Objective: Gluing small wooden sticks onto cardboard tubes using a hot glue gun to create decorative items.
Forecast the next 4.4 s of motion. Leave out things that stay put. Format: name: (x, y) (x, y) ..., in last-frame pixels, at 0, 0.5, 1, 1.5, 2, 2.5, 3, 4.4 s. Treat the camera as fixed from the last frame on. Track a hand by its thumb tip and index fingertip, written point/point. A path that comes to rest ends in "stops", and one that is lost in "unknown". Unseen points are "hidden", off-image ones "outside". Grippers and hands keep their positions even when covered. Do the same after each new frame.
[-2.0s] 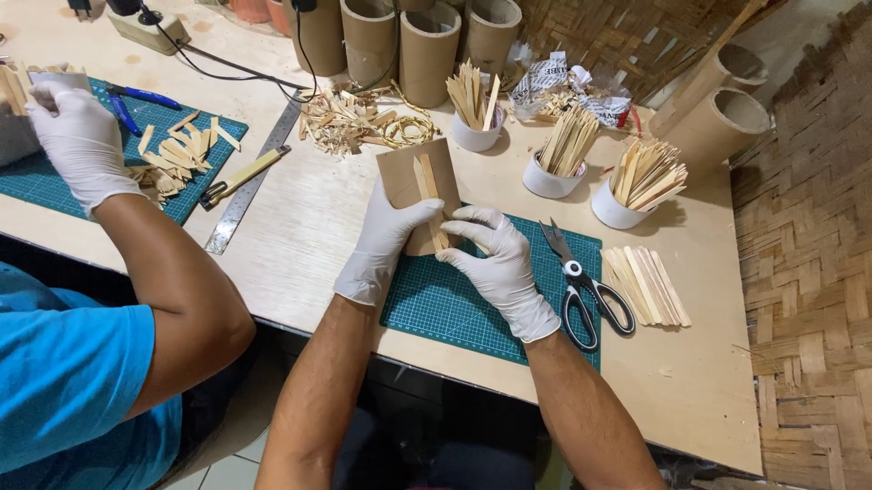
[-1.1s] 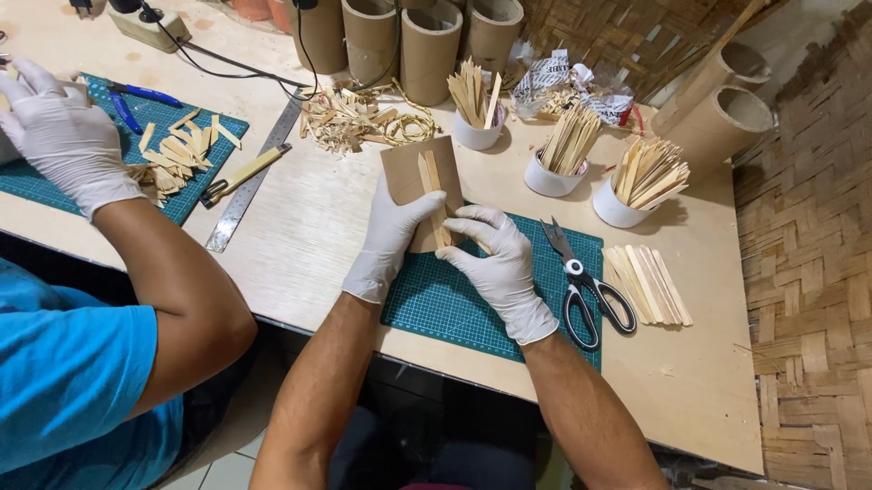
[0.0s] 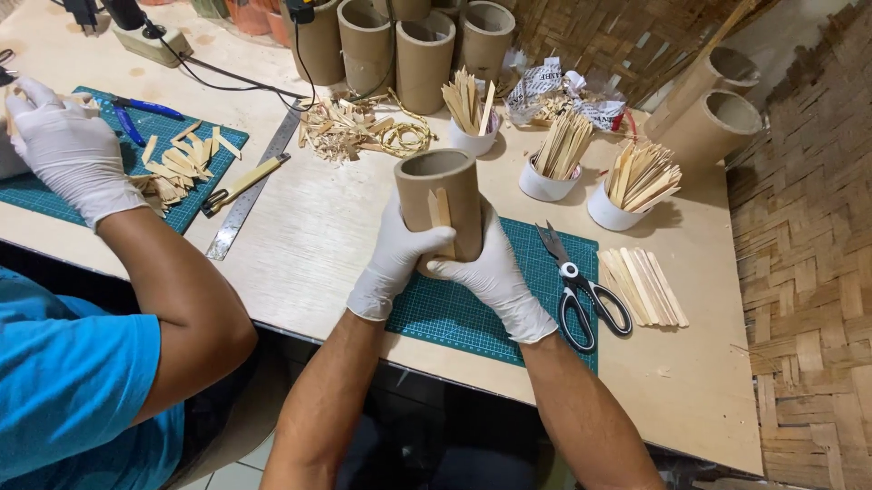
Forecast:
brown cardboard tube with glued sticks: (440, 204) (448, 211) (449, 211) (462, 205) (450, 203) (455, 206) (450, 201) (455, 216)
left hand: (464, 238)/(437, 183) (466, 227)/(448, 192) (470, 225)/(449, 189) (487, 210)/(463, 179) (467, 208)/(450, 186) (476, 204)/(457, 188) (471, 198)/(451, 184) (485, 226)/(463, 191)
right hand: (421, 267)/(465, 193) (437, 258)/(457, 217) (432, 259)/(458, 214) (441, 247)/(474, 200) (438, 232)/(491, 192) (569, 134)/(579, 127) (575, 126)/(579, 119) (485, 200)/(485, 188)

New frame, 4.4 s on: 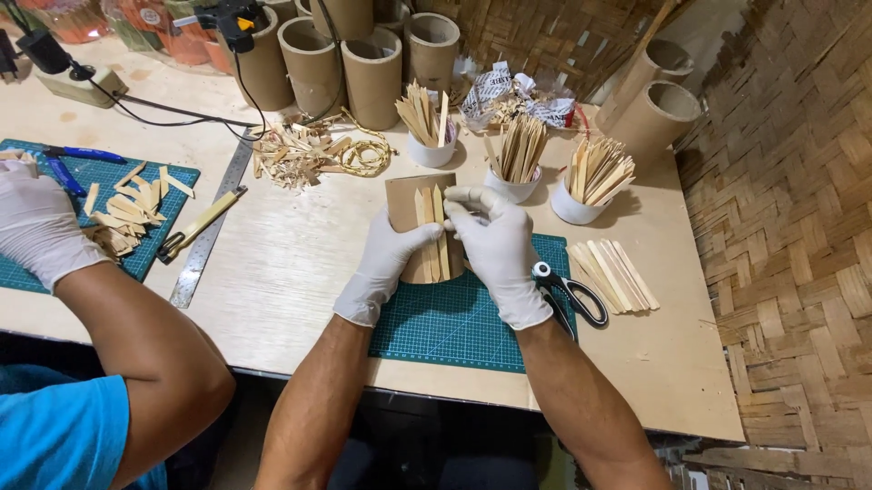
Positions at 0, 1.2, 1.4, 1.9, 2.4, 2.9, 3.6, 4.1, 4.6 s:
pointed wooden stick: (440, 229) (437, 227) (438, 227) (552, 138) hidden hidden hidden hidden hidden
pointed wooden stick: hidden hidden hidden hidden hidden hidden (537, 149) (451, 233) (440, 229)
right hand: (450, 207)/(448, 196) (439, 255)/(442, 235) (437, 259)/(448, 234) (529, 158)/(532, 160) (521, 153)/(526, 150) (534, 153)/(533, 150) (536, 149)/(537, 145) (448, 231)/(456, 223) (442, 237)/(443, 212)

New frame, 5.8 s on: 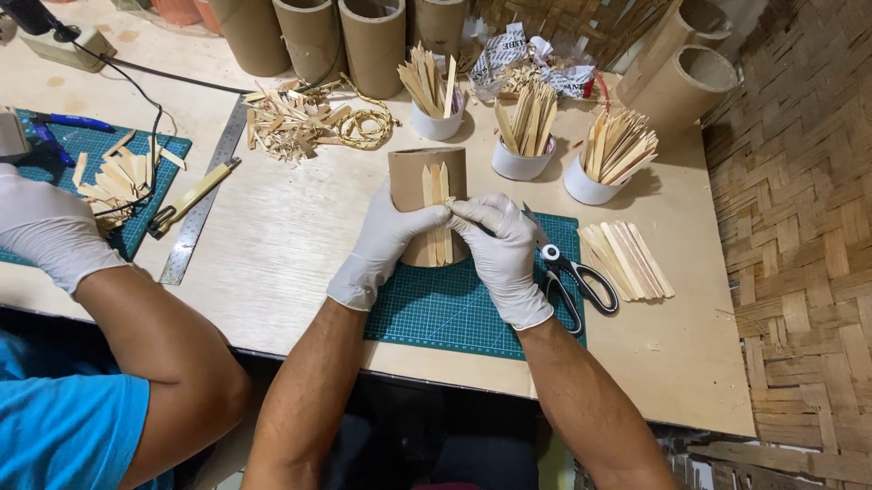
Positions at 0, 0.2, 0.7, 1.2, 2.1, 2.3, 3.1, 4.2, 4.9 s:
brown cardboard tube with glued sticks: (429, 204) (429, 204) (419, 195) (420, 194) (420, 195) (417, 194) (410, 191) (413, 190) (398, 178)
pointed wooden stick: (447, 212) (446, 214) (432, 201) (434, 200) (437, 203) (434, 202) (429, 200) (434, 197) (423, 188)
left hand: (461, 219)/(432, 175) (460, 219)/(431, 176) (442, 195)/(415, 180) (444, 198)/(414, 175) (449, 202)/(416, 173) (448, 201)/(414, 174) (440, 201)/(406, 165) (446, 205)/(411, 163) (437, 193)/(387, 152)
right hand: (437, 216)/(450, 209) (441, 216)/(449, 209) (430, 258)/(438, 237) (436, 246)/(440, 243) (440, 247)/(441, 246) (439, 247)/(439, 242) (420, 256)/(440, 226) (423, 251)/(443, 224) (408, 241)/(440, 214)

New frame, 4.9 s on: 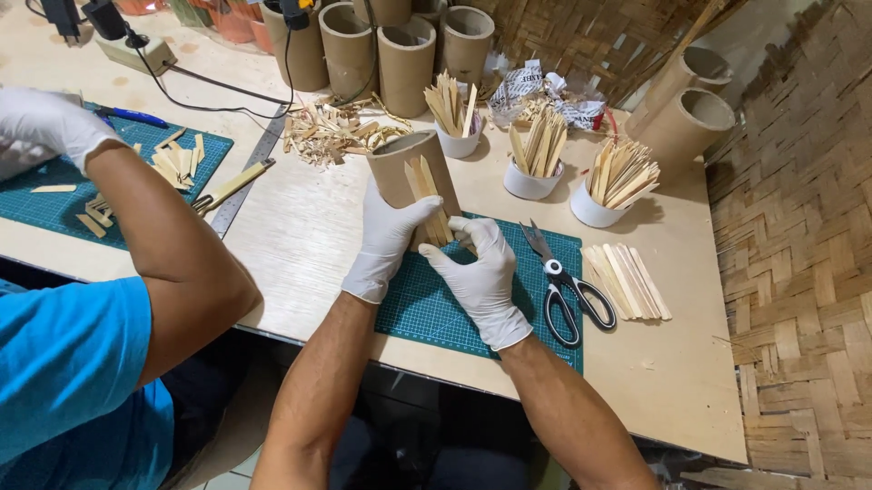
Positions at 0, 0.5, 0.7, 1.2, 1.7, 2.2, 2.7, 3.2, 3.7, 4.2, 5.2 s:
left hand: (449, 203)/(406, 165) (449, 206)/(407, 167) (449, 206)/(407, 167) (461, 214)/(420, 172) (462, 213)/(422, 173) (454, 211)/(421, 173) (458, 219)/(426, 179) (453, 217)/(421, 177) (448, 213)/(424, 175) (449, 213)/(425, 175) (457, 231)/(424, 172)
right hand: (419, 246)/(451, 222) (429, 241)/(451, 227) (428, 241)/(452, 225) (432, 236)/(451, 223) (431, 236)/(447, 223) (442, 233)/(450, 220) (440, 238)/(451, 227) stops

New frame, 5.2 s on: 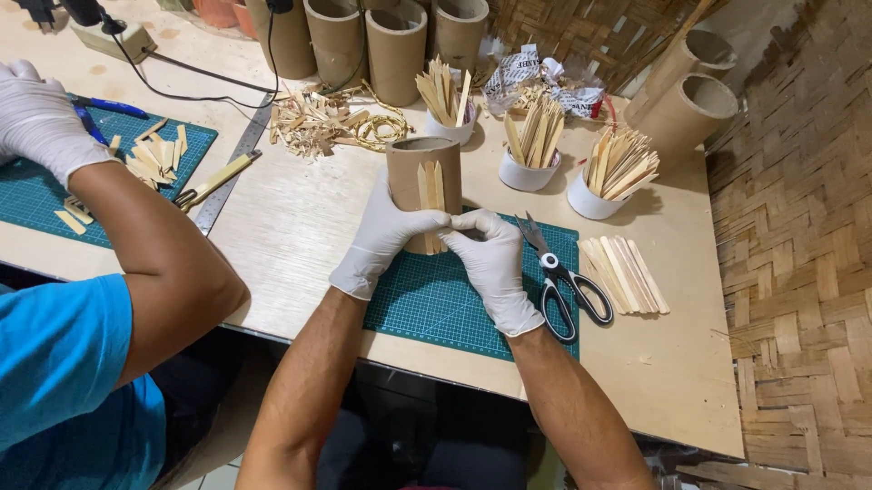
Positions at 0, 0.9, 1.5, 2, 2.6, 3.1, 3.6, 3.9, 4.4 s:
brown cardboard tube with glued sticks: (425, 192) (422, 188) (421, 184) (424, 186) (403, 182) (417, 191) (418, 189) (401, 180) (399, 180)
pointed wooden stick: (441, 206) (437, 196) (436, 194) (439, 196) (416, 194) (435, 204) (434, 202) (416, 192) (417, 197)
left hand: (456, 225)/(422, 164) (452, 199)/(421, 170) (452, 199)/(420, 164) (454, 202)/(423, 165) (431, 203)/(395, 157) (449, 213)/(415, 163) (449, 209)/(415, 164) (432, 197)/(397, 154) (435, 203)/(398, 152)
right hand: (435, 233)/(448, 223) (423, 241)/(443, 215) (416, 243)/(438, 212) (416, 245)/(439, 215) (411, 262)/(451, 194) (412, 257)/(439, 215) (410, 252)/(439, 214) (410, 258)/(431, 207) (408, 256)/(454, 191)

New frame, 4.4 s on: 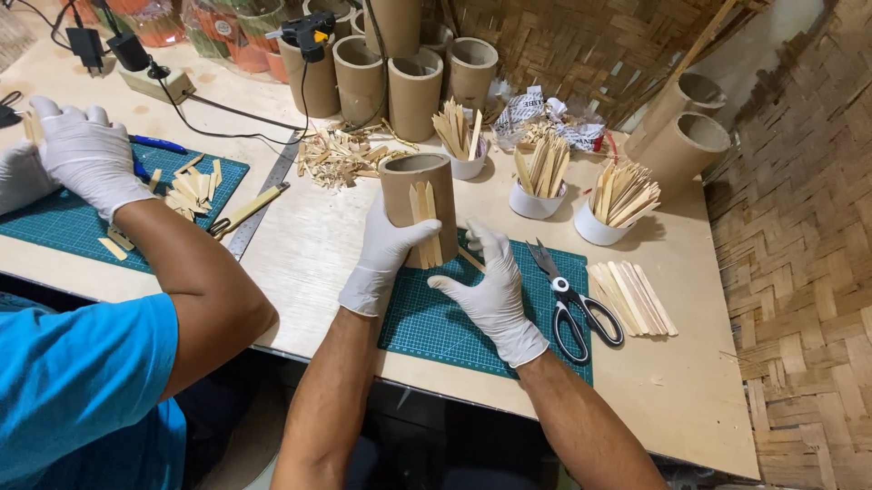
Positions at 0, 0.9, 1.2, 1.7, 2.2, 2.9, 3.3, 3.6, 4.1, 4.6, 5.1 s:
brown cardboard tube with glued sticks: (418, 208) (462, 234) (469, 234) (474, 229) (469, 235) (457, 242) stops
pointed wooden stick: (435, 223) (469, 253) (484, 240) (489, 234) (480, 241) (463, 255) stops
left hand: (451, 229)/(416, 183) (479, 262)/(464, 207) (443, 212)/(434, 184) (426, 205)/(418, 206) (463, 227)/(448, 207) (478, 256)/(458, 221) stops
right hand: (426, 278)/(469, 218) (442, 281)/(477, 216) (457, 264)/(480, 221) (466, 251)/(483, 230) (455, 262)/(475, 230) (433, 280)/(470, 225) (431, 281)/(473, 220) stops

